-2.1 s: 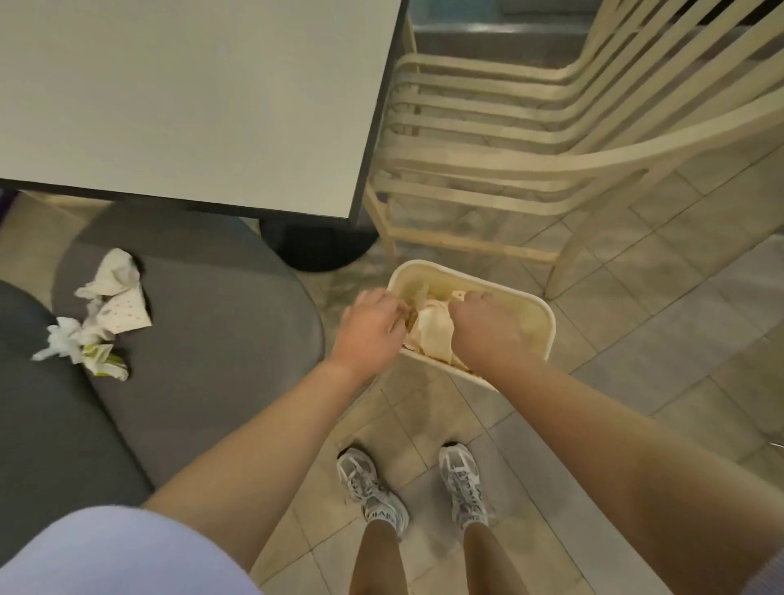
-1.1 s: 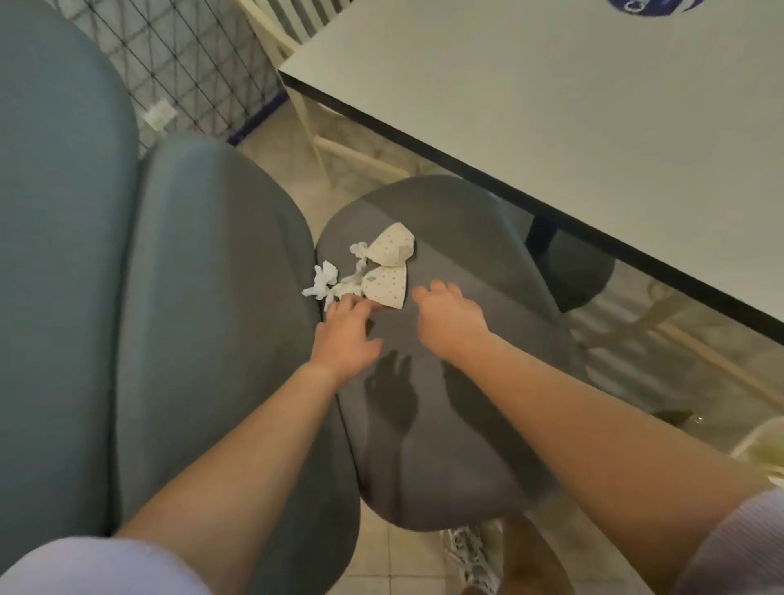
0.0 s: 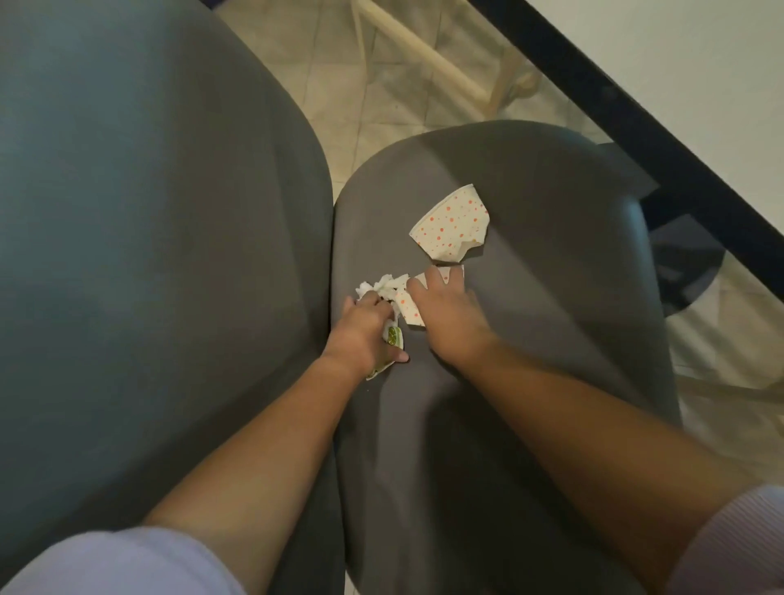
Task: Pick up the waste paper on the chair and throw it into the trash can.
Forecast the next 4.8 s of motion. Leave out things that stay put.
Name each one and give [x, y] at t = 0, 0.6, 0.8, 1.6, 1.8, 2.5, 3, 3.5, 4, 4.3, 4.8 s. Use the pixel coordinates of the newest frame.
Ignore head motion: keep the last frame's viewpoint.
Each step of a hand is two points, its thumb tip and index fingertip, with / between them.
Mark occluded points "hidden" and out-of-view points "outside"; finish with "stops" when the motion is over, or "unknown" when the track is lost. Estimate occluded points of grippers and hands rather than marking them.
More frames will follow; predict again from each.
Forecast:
crumpled white tissue with green-yellow wrapper: [382, 321] [379, 372] [400, 411] outside outside outside outside outside stops
flattened polka-dot paper cup: [423, 296] [440, 395] [486, 462] outside outside outside outside outside stops
left hand: [410, 356]/[392, 315] [393, 422]/[380, 374] [422, 485]/[414, 420] outside outside outside outside outside [520, 355]/[511, 323] [432, 290]/[433, 268] [444, 266]/[438, 237]
right hand: [439, 314]/[417, 282] [469, 425]/[463, 389] [535, 513]/[520, 464] outside outside outside outside outside [547, 363]/[559, 324] [481, 278]/[466, 249] [469, 245]/[469, 248]

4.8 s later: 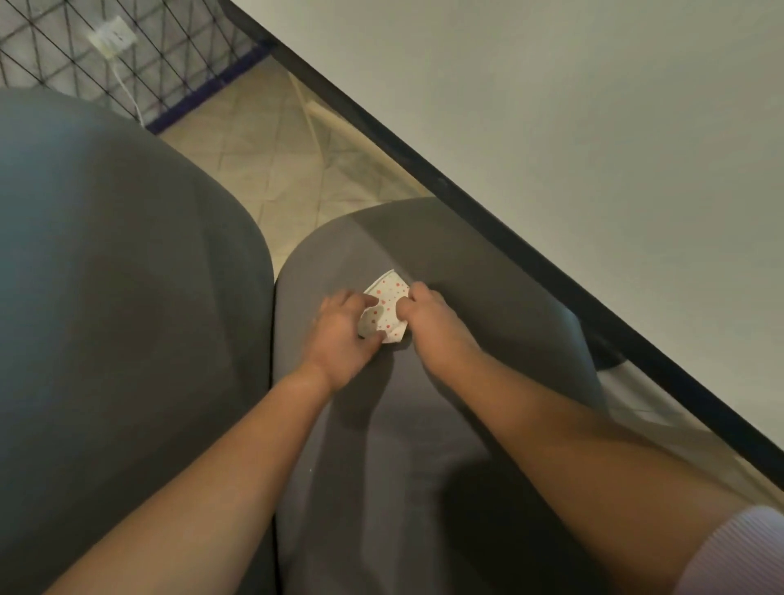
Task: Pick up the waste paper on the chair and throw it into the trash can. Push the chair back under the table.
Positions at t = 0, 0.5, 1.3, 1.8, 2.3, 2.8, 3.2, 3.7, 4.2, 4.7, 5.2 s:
flattened polka-dot paper cup: [386, 307] [433, 401] outside outside outside outside outside hidden hidden hidden hidden
gray padded chair: [276, 429] [276, 429] [276, 429] [276, 429] [276, 429] [276, 429] [276, 429] [276, 429] [276, 429] [327, 428] [352, 440]
left hand: [378, 332]/[371, 304] [402, 403]/[415, 373] outside outside outside outside unknown
right hand: [396, 311]/[398, 313] [480, 428]/[457, 397] outside outside outside outside unknown

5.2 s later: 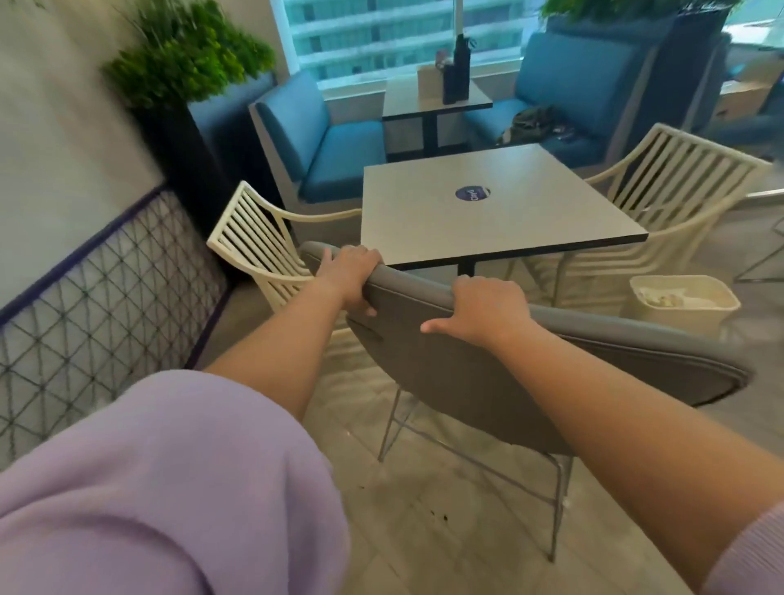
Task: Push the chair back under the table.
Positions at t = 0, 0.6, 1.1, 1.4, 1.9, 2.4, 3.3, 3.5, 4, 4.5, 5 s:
gray padded chair: [490, 374] [479, 380] [502, 381] [514, 383] [512, 380] [526, 369] [547, 350] [546, 337] [553, 314] [571, 308] [566, 305]
left hand: [374, 312]/[380, 267] [379, 317]/[377, 271] [441, 356]/[424, 309] [463, 367]/[441, 317] [528, 351]/[472, 313] [563, 335]/[493, 316] [565, 274]/[513, 297] [555, 260]/[508, 282] [553, 239]/[509, 260] [532, 233]/[520, 243] [525, 200]/[511, 219]
right hand: [419, 321]/[459, 298] [430, 319]/[456, 300] [531, 353]/[544, 321] [562, 363]/[575, 325] [567, 346]/[598, 322] [592, 321]/[638, 315] [632, 267]/[658, 281] [620, 257]/[643, 270] [608, 237]/[631, 252] [622, 229]/[622, 248] [592, 203]/[585, 216]

